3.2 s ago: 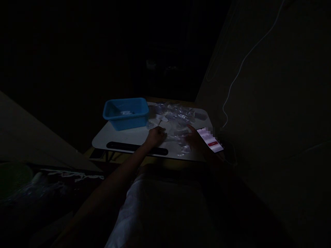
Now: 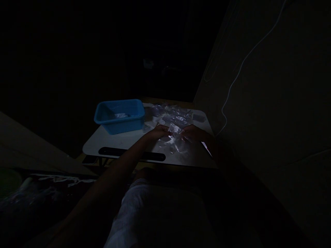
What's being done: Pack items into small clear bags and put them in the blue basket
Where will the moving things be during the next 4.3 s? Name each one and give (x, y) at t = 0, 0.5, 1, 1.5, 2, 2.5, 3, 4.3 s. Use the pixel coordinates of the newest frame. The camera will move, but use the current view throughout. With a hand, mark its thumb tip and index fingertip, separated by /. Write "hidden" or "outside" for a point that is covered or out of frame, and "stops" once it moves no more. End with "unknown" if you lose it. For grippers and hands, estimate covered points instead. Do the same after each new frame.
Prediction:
small clear plastic bag: (175, 140) (178, 147) (179, 140) (177, 145) (176, 145) (175, 144) (177, 147) (176, 147)
left hand: (175, 135)/(168, 135) (169, 133)/(169, 130) (169, 125)/(173, 133) (174, 135)/(173, 134) (169, 138)/(169, 136) (166, 138)/(166, 138) (177, 146)/(182, 132) (167, 146)/(168, 145)
right hand: (181, 135)/(184, 139) (187, 139)/(187, 142) (192, 134)/(188, 133) (187, 135)/(186, 137) (185, 140)/(187, 141) unknown

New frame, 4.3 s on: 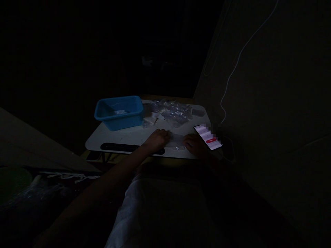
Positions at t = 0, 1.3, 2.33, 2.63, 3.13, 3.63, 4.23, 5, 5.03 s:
small clear plastic bag: (176, 141) (174, 141) (168, 139) (165, 140) (164, 138) (174, 141) (174, 141) (171, 139) (171, 139)
left hand: (167, 141)/(168, 140) (163, 142)/(163, 142) (194, 145)/(192, 138) (189, 144)/(181, 136) (186, 142)/(181, 135) (170, 141)/(167, 133) (168, 141)/(162, 132) stops
right hand: (186, 143)/(182, 145) (188, 145)/(183, 140) (173, 150)/(175, 137) (174, 151)/(177, 137) (173, 151)/(176, 136) (171, 150)/(179, 136) (172, 149)/(180, 136) (171, 144)/(176, 135) (171, 145)/(176, 135)

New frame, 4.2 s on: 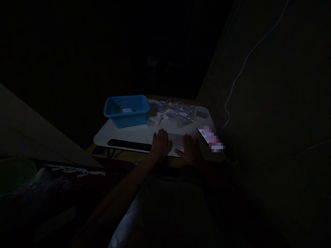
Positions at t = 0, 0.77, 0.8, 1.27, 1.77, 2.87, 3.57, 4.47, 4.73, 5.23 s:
small clear plastic bag: (176, 141) (174, 139) (174, 139) (177, 140) (177, 141) (166, 137) (177, 140) (176, 139) stops
right hand: (175, 149)/(183, 137) (174, 144)/(178, 135) (174, 144)/(179, 135) (187, 144)/(189, 133) (190, 145)/(188, 134) (179, 149)/(183, 137) (177, 148)/(184, 137) (175, 144)/(180, 135) stops

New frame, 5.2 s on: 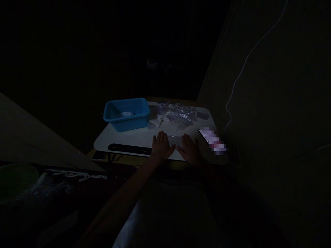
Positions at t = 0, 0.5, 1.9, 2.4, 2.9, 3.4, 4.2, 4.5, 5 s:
small clear plastic bag: (175, 141) hidden (178, 142) (178, 142) (178, 141) (178, 141) (178, 136) (181, 135) (182, 138)
right hand: (177, 146)/(181, 137) (185, 137)/(183, 132) (188, 136)/(186, 138) unknown

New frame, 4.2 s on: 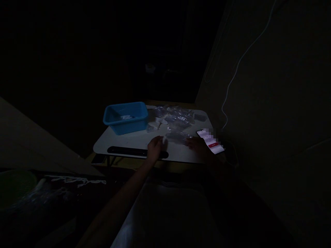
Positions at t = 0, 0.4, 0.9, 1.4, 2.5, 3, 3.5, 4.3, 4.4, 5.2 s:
small clear plastic bag: (176, 138) (179, 137) (181, 140) (179, 144) (174, 144) (173, 144) (175, 145) (170, 144) (169, 144) (167, 143)
left hand: (163, 138)/(164, 138) (172, 132)/(176, 136) unknown

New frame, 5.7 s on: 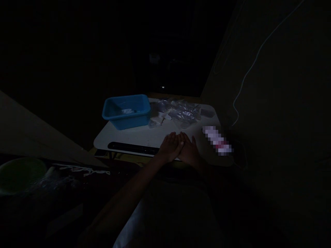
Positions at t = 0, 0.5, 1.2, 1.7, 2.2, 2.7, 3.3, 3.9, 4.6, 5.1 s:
left hand: (182, 143)/(179, 136) (177, 143)/(175, 136) stops
right hand: (175, 149)/(177, 136) (174, 149)/(178, 136) (174, 149)/(177, 135) (180, 141)/(179, 131) (181, 137)/(180, 136) (182, 132)/(182, 135) (184, 134)/(180, 133) (175, 144)/(174, 136) unknown

